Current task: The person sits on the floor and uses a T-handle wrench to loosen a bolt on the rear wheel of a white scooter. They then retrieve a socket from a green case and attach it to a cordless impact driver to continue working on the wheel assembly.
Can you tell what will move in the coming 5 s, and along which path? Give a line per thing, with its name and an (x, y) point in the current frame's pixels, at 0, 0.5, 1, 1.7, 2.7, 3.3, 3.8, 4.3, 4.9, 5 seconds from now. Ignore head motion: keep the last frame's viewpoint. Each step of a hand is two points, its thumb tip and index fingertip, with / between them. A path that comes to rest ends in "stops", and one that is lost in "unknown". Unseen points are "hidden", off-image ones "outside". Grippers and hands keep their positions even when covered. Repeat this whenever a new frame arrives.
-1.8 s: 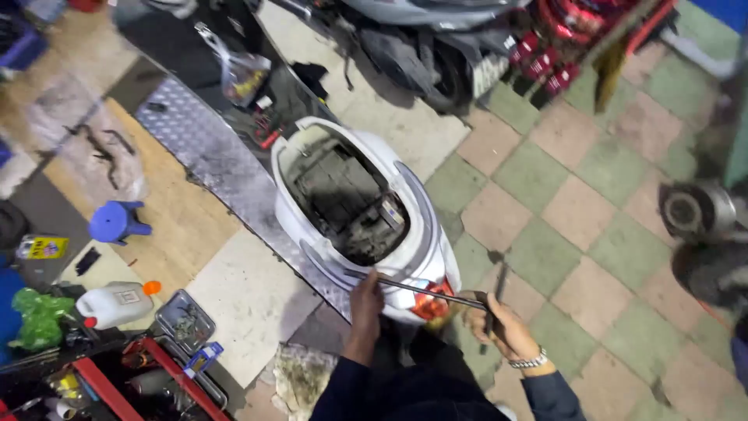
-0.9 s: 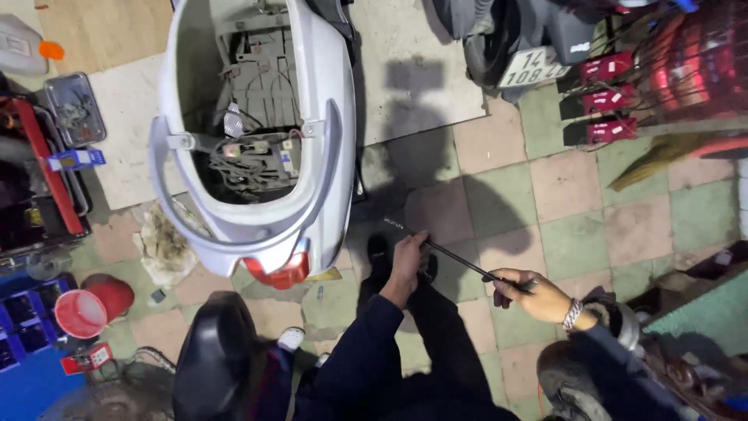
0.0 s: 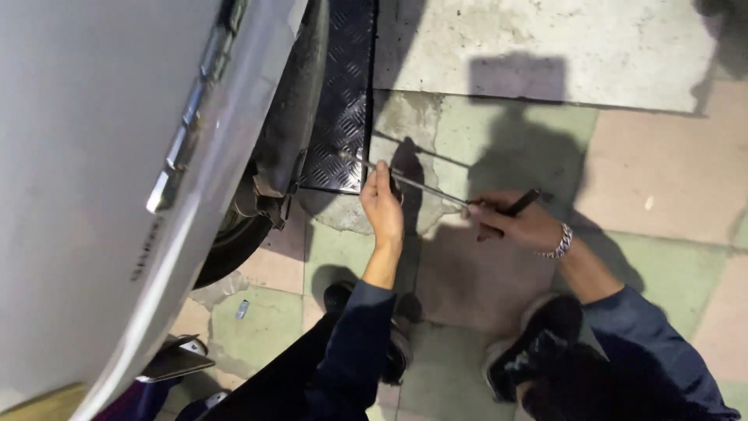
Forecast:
black T-handle socket wrench: (432, 192) (405, 209) (404, 201) (398, 191) (406, 178) (401, 181) stops
left hand: (380, 165)/(396, 175) (355, 186)/(369, 212) (355, 182)/(364, 206) (499, 226)/(488, 218) (419, 191)/(429, 208) (423, 183)/(432, 199) (420, 194)/(429, 210) (422, 185)/(430, 199) (418, 183)/(430, 193) (418, 185)/(428, 192)
right hand: (474, 210)/(465, 218) (444, 222)/(436, 238) (445, 211)/(431, 222) (463, 231)/(446, 211) (528, 176)/(484, 186) (464, 215)/(487, 159) (459, 208)/(462, 191) (466, 202)/(466, 225) (499, 183)/(465, 213) (474, 209)/(460, 225)

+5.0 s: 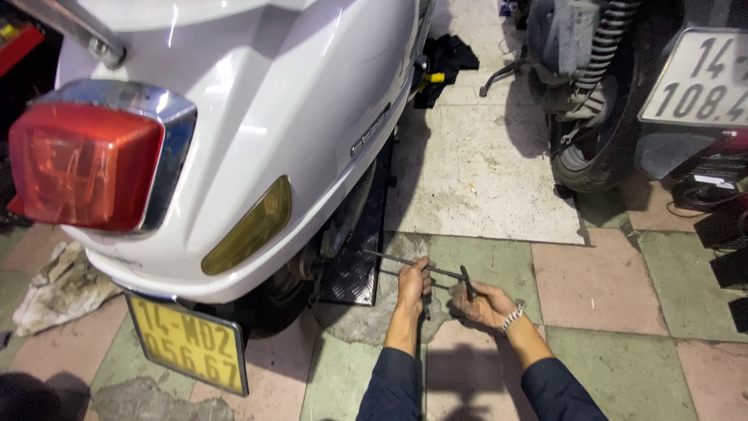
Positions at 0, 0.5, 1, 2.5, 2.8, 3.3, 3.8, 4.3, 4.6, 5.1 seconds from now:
left hand: (427, 259)/(434, 265) outside (449, 278)/(443, 296) (427, 262)/(428, 268) (428, 262)/(430, 267) (424, 259)/(423, 277) (424, 260)/(424, 277) (425, 263)/(424, 280) (423, 260)/(423, 274) (425, 262)/(426, 273)
right hand: (468, 281)/(460, 295) (453, 287)/(452, 277) (461, 262)/(451, 283) (459, 292)/(465, 274) (472, 277)/(453, 289) (483, 276)/(472, 294) (472, 282)/(462, 262) (459, 307)/(479, 315) (481, 294)/(471, 292) (462, 294)/(461, 282)

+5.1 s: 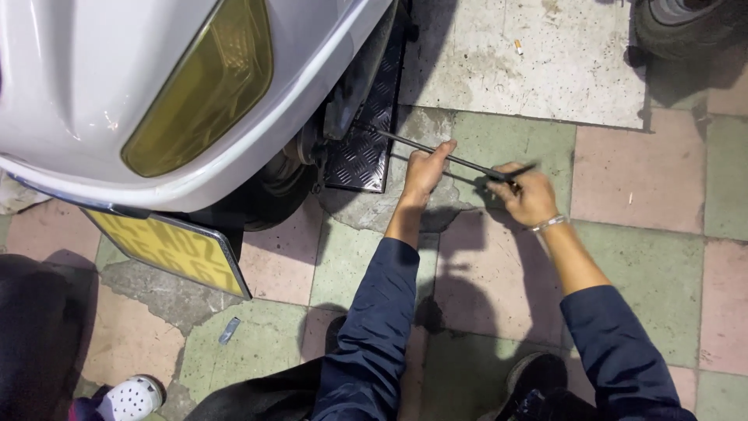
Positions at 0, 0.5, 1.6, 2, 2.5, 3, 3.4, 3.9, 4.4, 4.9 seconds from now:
right hand: (490, 185)/(491, 171) (499, 174)/(498, 190) (503, 168)/(500, 159) (497, 181)/(505, 192) (524, 162)/(499, 185) (494, 181)/(499, 164) (486, 197)/(486, 187) (508, 165)/(503, 191) (509, 173)/(506, 163) (502, 173)/(493, 154)

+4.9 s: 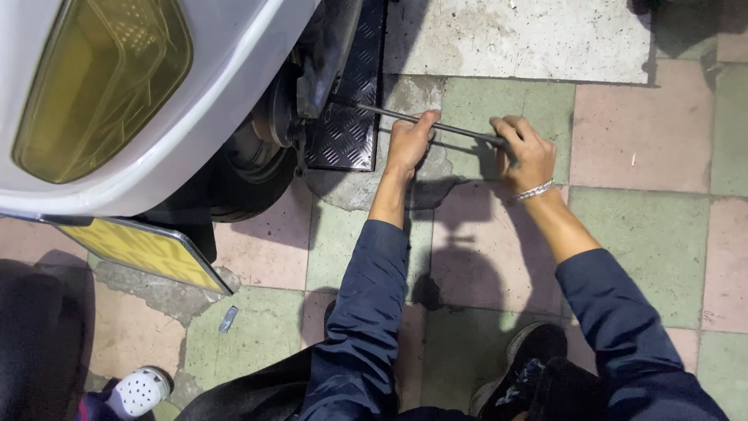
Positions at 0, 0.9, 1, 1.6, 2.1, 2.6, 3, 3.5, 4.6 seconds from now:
right hand: (497, 143)/(487, 123) (504, 141)/(486, 149) (529, 129)/(488, 140) (516, 127)/(490, 150) (490, 142)/(499, 132) (504, 133)/(489, 153) (498, 143)/(498, 124) (482, 161)/(485, 147) (502, 134)/(502, 126)

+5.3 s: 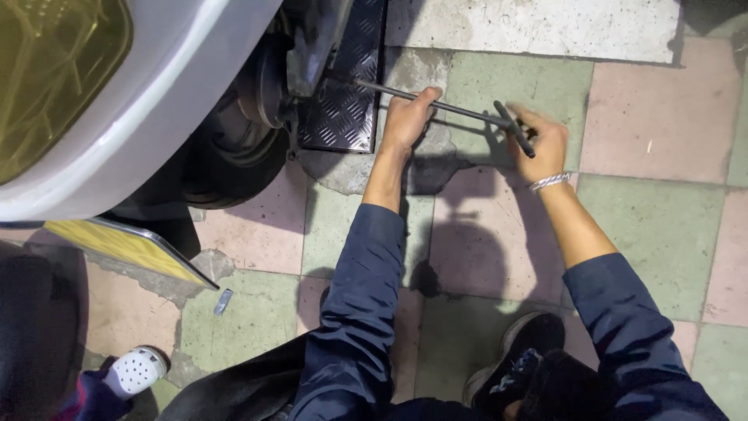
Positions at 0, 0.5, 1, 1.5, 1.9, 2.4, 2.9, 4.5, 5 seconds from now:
left hand: (435, 94)/(435, 106) (443, 91)/(424, 115) (436, 94)/(442, 97) (436, 97)/(414, 123) (433, 91)/(439, 95) (431, 96)/(410, 118) (430, 94)/(408, 114) (425, 83)/(399, 105) (424, 87)/(410, 98)
right hand: (501, 126)/(507, 104) (498, 124)/(494, 115) (509, 133)/(509, 134) (525, 123)/(496, 146) (506, 109)/(507, 110) (489, 133)/(494, 149) (552, 112)/(510, 148) (512, 123)/(517, 111) (522, 131)/(506, 118)

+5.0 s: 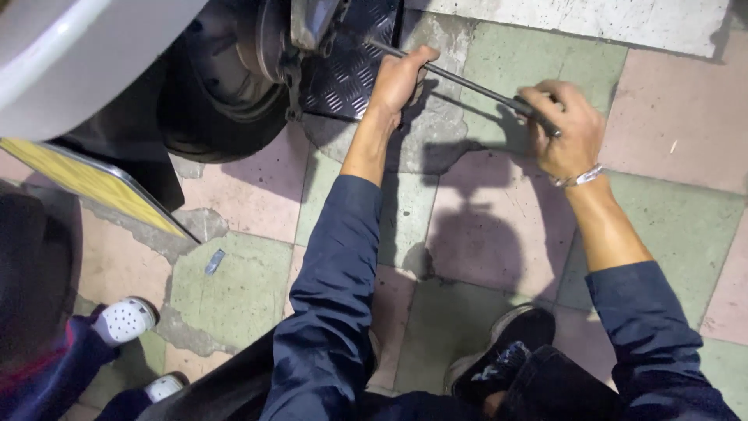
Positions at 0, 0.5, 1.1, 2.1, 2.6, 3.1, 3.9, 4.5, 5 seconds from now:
black T-handle socket wrench: (451, 77) (446, 82) (443, 79) (442, 78) (445, 75) (450, 81) (455, 78) (444, 84) (433, 87)
left hand: (435, 55)/(419, 66) (433, 62)/(434, 64) (401, 126)/(397, 133) (421, 60)/(429, 70) (433, 53)/(432, 84) (436, 56)/(426, 95) (435, 53)/(446, 66) (420, 58)/(431, 57) (422, 66)/(401, 94)
right hand: (537, 114)/(521, 97) (503, 122)/(506, 114) (498, 110)/(496, 104) (496, 111)/(504, 109) (528, 116)/(518, 135) (554, 107)/(537, 139) (546, 119)/(513, 134) (552, 114)/(562, 78) (481, 117)/(483, 136)

